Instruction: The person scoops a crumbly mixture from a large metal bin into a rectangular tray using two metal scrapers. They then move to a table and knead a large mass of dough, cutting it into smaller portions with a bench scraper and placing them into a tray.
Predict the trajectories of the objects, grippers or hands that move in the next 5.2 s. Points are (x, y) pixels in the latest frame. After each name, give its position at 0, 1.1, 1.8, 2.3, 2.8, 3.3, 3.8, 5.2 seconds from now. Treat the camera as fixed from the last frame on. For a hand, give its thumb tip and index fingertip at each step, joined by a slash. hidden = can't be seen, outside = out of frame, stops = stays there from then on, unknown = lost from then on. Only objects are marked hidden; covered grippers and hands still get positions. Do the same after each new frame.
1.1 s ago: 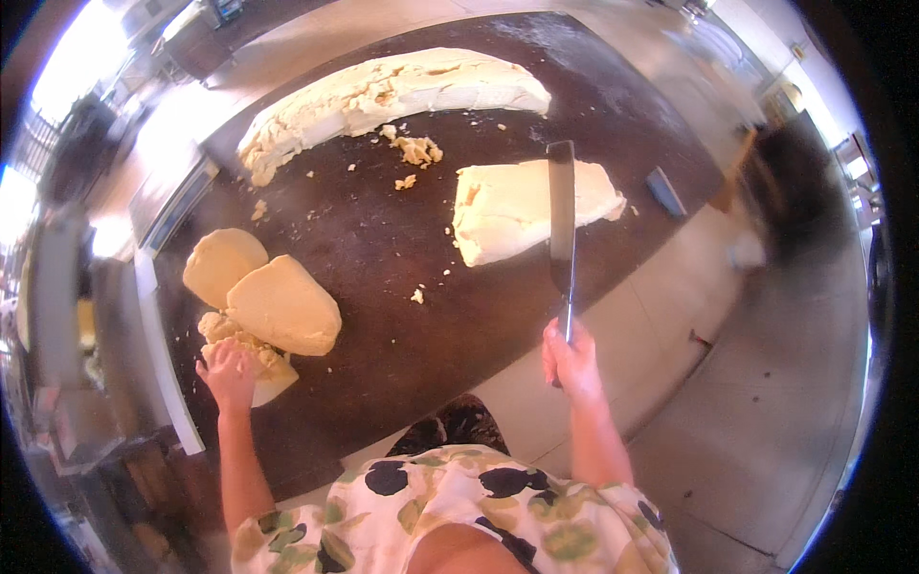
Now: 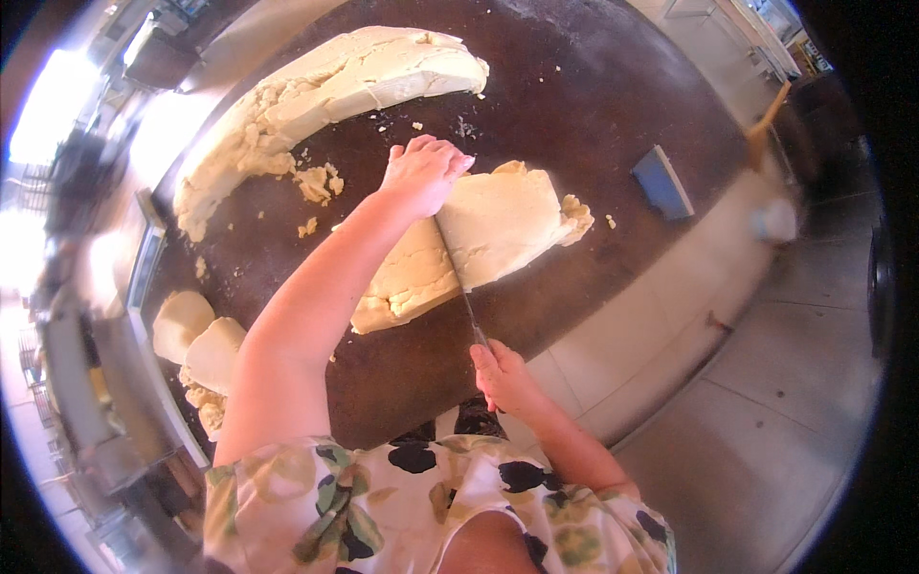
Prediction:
large metal knife: (459, 280) (299, 313) (433, 381) (642, 226) (640, 150) (640, 150) (640, 150) hidden
squarish dough block: (505, 222) (505, 222) (505, 222) (505, 222) (499, 225) (498, 221) (503, 218) (165, 544)
rounded dough chunk: (402, 276) (310, 340) (292, 379) (303, 362) stops
left hand: (467, 160)/(456, 167) (231, 302)/(253, 300) (294, 404)/(288, 374) (407, 297)/(381, 259) (446, 199)/(469, 194) (438, 199)/(462, 204) (451, 194)/(451, 196) (203, 568)/(161, 562)
right hand: (474, 347)/(477, 367) (347, 393)/(365, 383) (414, 468)/(423, 468) (634, 280)/(645, 284) (599, 210)/(609, 189) (572, 160)/(547, 145) (569, 166)/(530, 161) unknown

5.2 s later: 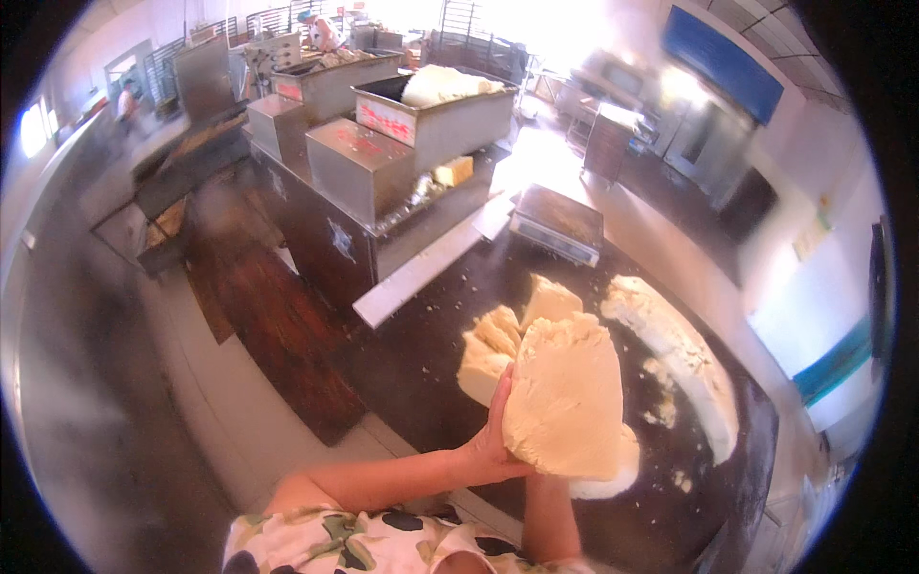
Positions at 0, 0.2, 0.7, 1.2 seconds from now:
squarish dough block: (566, 397) (527, 284) (415, 47) (384, 68)
left hand: (546, 464)/(524, 378) (514, 362)/(457, 236) (370, 54)/(344, 19) (254, 264)/(256, 253)

